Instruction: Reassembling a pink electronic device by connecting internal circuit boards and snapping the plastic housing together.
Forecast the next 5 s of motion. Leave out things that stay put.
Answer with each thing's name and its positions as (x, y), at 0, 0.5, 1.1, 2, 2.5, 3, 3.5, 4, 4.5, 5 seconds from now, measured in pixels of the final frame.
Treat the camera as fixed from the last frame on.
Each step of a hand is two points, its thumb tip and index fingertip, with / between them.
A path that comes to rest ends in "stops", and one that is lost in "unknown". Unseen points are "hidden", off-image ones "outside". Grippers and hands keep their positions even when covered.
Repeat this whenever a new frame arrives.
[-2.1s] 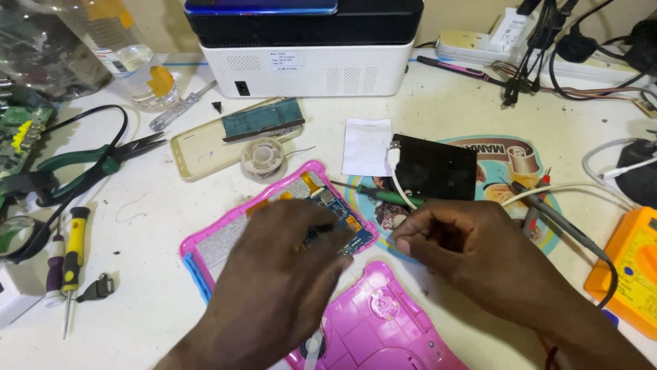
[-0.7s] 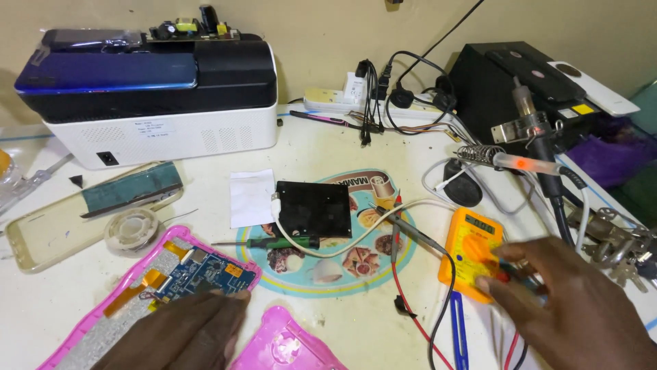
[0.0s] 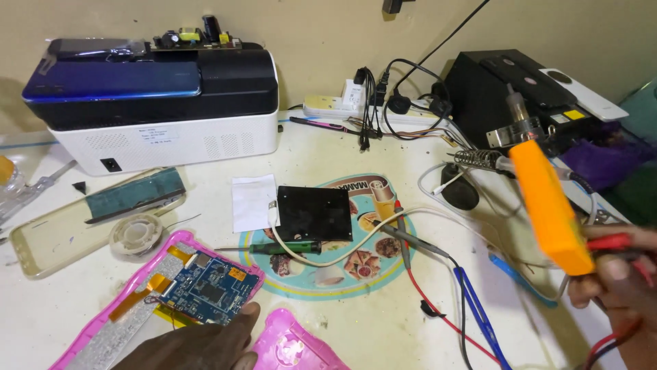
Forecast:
pink tablet back cover: (293, 347) (293, 347) (293, 347) (271, 362) (288, 306) (303, 300) (159, 327) (151, 337) (146, 342) (152, 333)
orange digital multimeter: (549, 209) (447, 235) (377, 258) stops
left hand: (251, 358)/(252, 304) (264, 350)/(260, 312) (192, 312)/(204, 296) (189, 327)/(215, 309) (295, 349)/(290, 333) unknown
right hand: (602, 260)/(583, 237) (478, 244)/(485, 219) (329, 259)/(327, 263) (318, 361)/(317, 333) (361, 297)/(336, 254) (354, 300)/(314, 293) (312, 286)/(301, 249) (300, 292)/(286, 259) (270, 284)/(249, 264) (269, 280)/(253, 267)

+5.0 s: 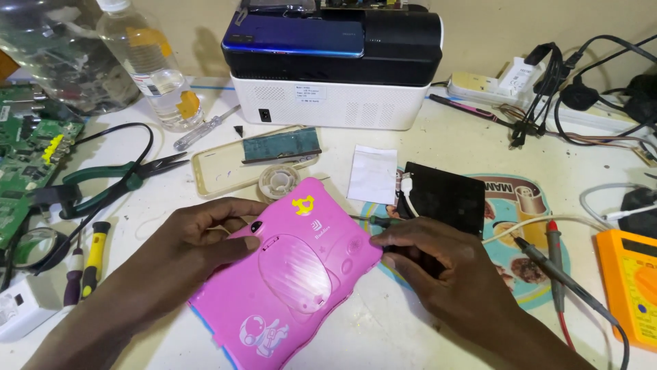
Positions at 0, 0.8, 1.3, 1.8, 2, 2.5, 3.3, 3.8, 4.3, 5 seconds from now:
pink tablet back cover: (287, 273) (293, 285) (292, 291) (291, 293) (291, 292) (286, 289) (309, 246) (349, 251) (359, 324) (360, 303)
left hand: (255, 244)/(275, 212) (282, 253)/(278, 232) (279, 255)/(274, 234) (271, 262)/(270, 228) (271, 263)/(267, 233) (266, 244)/(259, 217) (243, 219)/(255, 185) (251, 224)/(259, 170) outside/(351, 258) outside/(352, 240)
right hand: (387, 259)/(372, 241) (393, 265)/(381, 248) (393, 267)/(380, 247) (395, 266)/(384, 252) (396, 267)/(386, 253) (403, 257)/(397, 247) (415, 300)/(381, 261) (444, 225)/(425, 192) (419, 241)/(392, 214) (452, 245)/(413, 188)

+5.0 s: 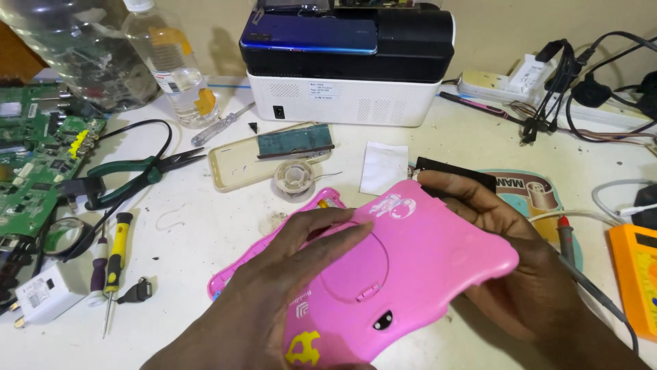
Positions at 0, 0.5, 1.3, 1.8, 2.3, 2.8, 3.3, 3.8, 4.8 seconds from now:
pink tablet back cover: (385, 272) (306, 227) (314, 248) (342, 273) (332, 274) (300, 250) (287, 237) (330, 264) (330, 263)
left hand: (360, 365)/(368, 227) (264, 239)/(329, 207) (269, 249)/(344, 217) (278, 285)/(363, 252) (270, 277)/(360, 261) (188, 275)/(239, 294) (287, 293)/(305, 199) (342, 349)/(320, 222) (328, 343)/(322, 230)
right hand: (466, 231)/(426, 179) (400, 260)/(393, 188) (418, 240)/(407, 196) (430, 230)/(436, 213) (432, 232)/(445, 221) (438, 237)/(431, 216) (435, 219)/(422, 211) (406, 251)/(396, 220) (394, 268)/(387, 232)

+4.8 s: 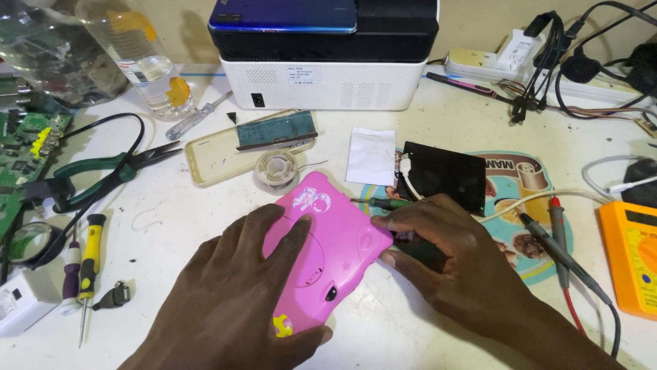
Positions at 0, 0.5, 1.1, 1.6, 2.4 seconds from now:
pink tablet back cover: (316, 257) (317, 259) (314, 258) (284, 265) (301, 308)
solder wire spool: (276, 170) (276, 170) (276, 170) (278, 164) (334, 257)
clear yellowed phone case: (233, 153) (233, 153) (233, 153) (228, 136) (277, 172)
flat teal plate: (276, 131) (276, 131) (276, 131) (283, 130) (323, 148)
left hand: (319, 337)/(307, 223) (320, 343)/(307, 224) (323, 330)/(301, 220) (274, 187)/(275, 137) (353, 265)/(353, 253)
right hand: (382, 258)/(374, 222) (377, 261)/(372, 227) (383, 257)/(370, 240) (384, 254)/(372, 230) (420, 242)/(409, 233)

